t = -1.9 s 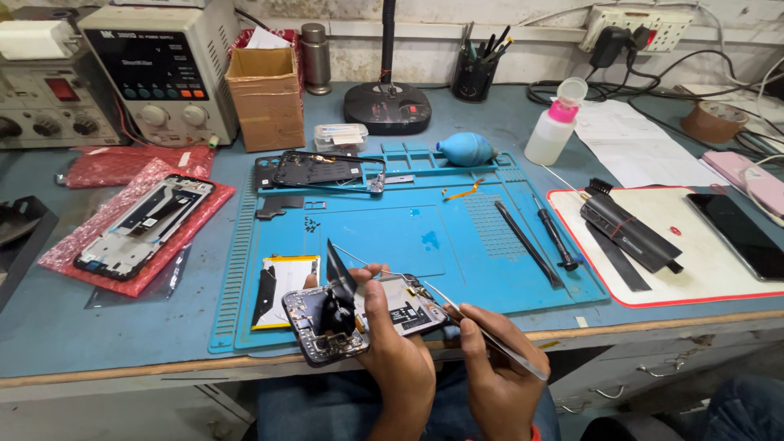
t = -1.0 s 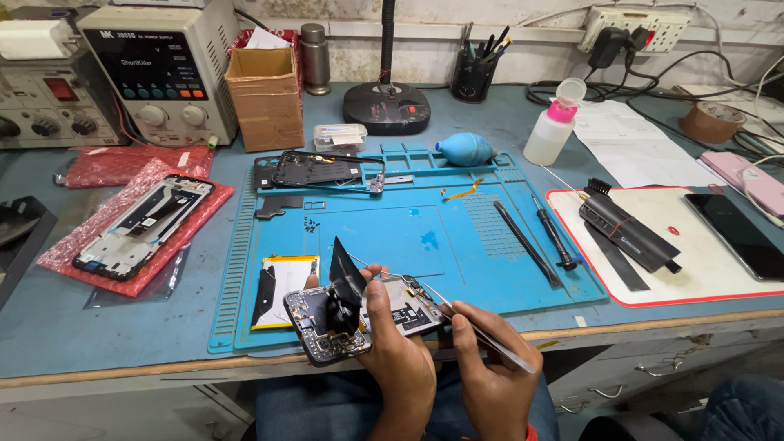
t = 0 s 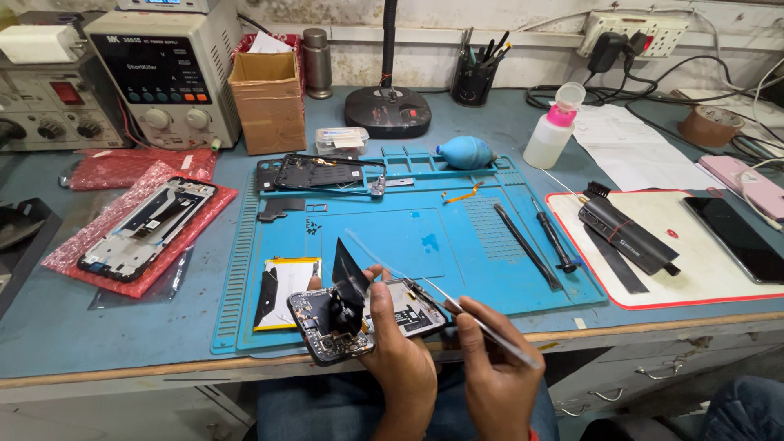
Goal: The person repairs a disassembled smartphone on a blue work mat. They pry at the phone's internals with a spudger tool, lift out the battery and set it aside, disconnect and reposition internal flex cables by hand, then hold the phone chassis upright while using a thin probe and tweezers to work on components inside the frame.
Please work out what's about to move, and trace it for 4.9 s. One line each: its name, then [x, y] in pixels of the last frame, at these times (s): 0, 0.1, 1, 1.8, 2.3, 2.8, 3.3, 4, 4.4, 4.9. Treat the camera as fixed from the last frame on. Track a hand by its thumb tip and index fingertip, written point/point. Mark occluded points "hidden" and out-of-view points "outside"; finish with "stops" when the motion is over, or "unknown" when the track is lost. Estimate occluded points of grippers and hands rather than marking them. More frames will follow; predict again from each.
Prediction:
opened smartphone chassis: [365, 320] [366, 319] [368, 320] [368, 320] [367, 320] [368, 319] [370, 318] [373, 310] [372, 299] [405, 253]
metal tweezers: [481, 325] [493, 318] [452, 274] [463, 263] [474, 258] [486, 250] [530, 205] [466, 220] [469, 222] [493, 232]
small circuit board with white antenna cable: [416, 290] [418, 290] [418, 291] [427, 282] [436, 278] [442, 270] [478, 223] hidden hidden [470, 225]
left hand: [373, 291]/[319, 278] [375, 292]/[318, 279] [384, 292]/[324, 275] [383, 295]/[324, 278] [381, 292]/[339, 274] [389, 298]/[374, 267] [387, 292]/[346, 268] [372, 288]/[330, 266] [346, 274]/[355, 251] [353, 195]/[424, 202]
right hand: [465, 318]/[467, 299] [480, 312]/[475, 295] [430, 306]/[431, 294] [442, 288]/[444, 281] [453, 282]/[454, 274] [460, 275]/[463, 265] [493, 231]/[504, 220] [474, 232]/[477, 218] [459, 233]/[469, 222] [467, 246]/[465, 274]

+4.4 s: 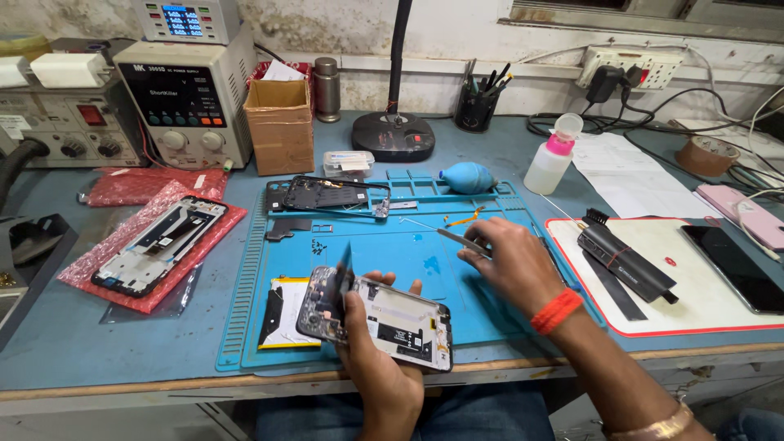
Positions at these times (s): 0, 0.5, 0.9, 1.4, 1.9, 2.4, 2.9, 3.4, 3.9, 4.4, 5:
opened smartphone chassis: [374, 320] [406, 275] [396, 295] [399, 298] [395, 299] [387, 296] [387, 302] [400, 310] [401, 307] [395, 306] [383, 311]
metal tweezers: [470, 245] [494, 256] [472, 276] [483, 277] [477, 279] [486, 275] [510, 265] [529, 236] [549, 257] [530, 335] [522, 351]
left hand: [348, 295]/[357, 272] [358, 217]/[426, 225] [352, 219]/[424, 242] [357, 219]/[423, 239] [353, 219]/[415, 241] [347, 221]/[411, 234] [361, 240]/[402, 245] [386, 256]/[367, 242] [390, 258]/[395, 250] [389, 257]/[408, 256] [376, 262]/[380, 256]
right hand: [461, 256]/[470, 245] [468, 270]/[466, 297] [443, 302]/[442, 315] [450, 304]/[453, 320] [447, 307]/[447, 319] [480, 254]/[462, 290] [519, 226]/[493, 262] [516, 227]/[503, 233] [537, 259]/[529, 251] [512, 330]/[506, 321] [507, 342]/[500, 333]

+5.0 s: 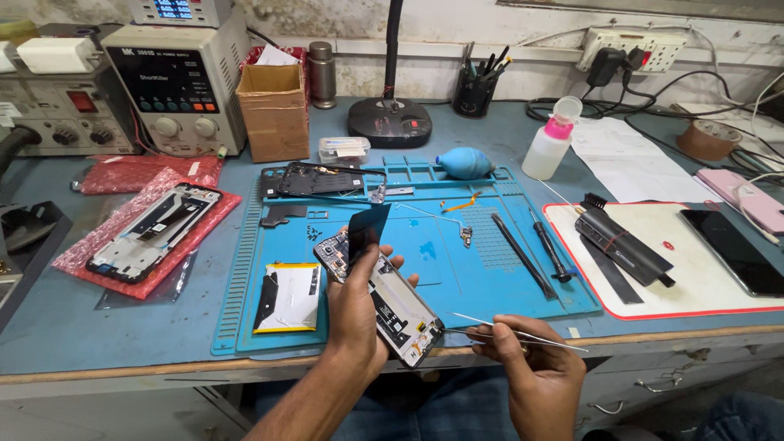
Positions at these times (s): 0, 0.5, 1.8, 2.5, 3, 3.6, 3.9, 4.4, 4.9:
opened smartphone chassis: [380, 296] [379, 298] [369, 300] [371, 296] [368, 291] [369, 290] [371, 291] [390, 291] [399, 293]
metal tweezers: [518, 334] [509, 326] [484, 368] [539, 304] [531, 290] [494, 272] [497, 257] [504, 230] [505, 219]
tiny metal phone component: hidden hidden [431, 321] [476, 275] [482, 288] [481, 286] [485, 278] [492, 265] [500, 250]
left hand: [372, 248]/[376, 243] [373, 248]/[374, 243] [362, 260]/[341, 251] [366, 254]/[344, 242] [364, 251]/[349, 242] [366, 248]/[354, 243] [362, 246]/[356, 239] [354, 231]/[405, 231] [367, 230]/[402, 226]
right hand: [503, 326]/[496, 317] [492, 320]/[486, 311] [456, 349]/[461, 333] [505, 292]/[503, 278] [509, 285]/[516, 265] [483, 288]/[491, 280] [492, 268]/[498, 261] [497, 241]/[507, 230] [491, 231]/[493, 227]

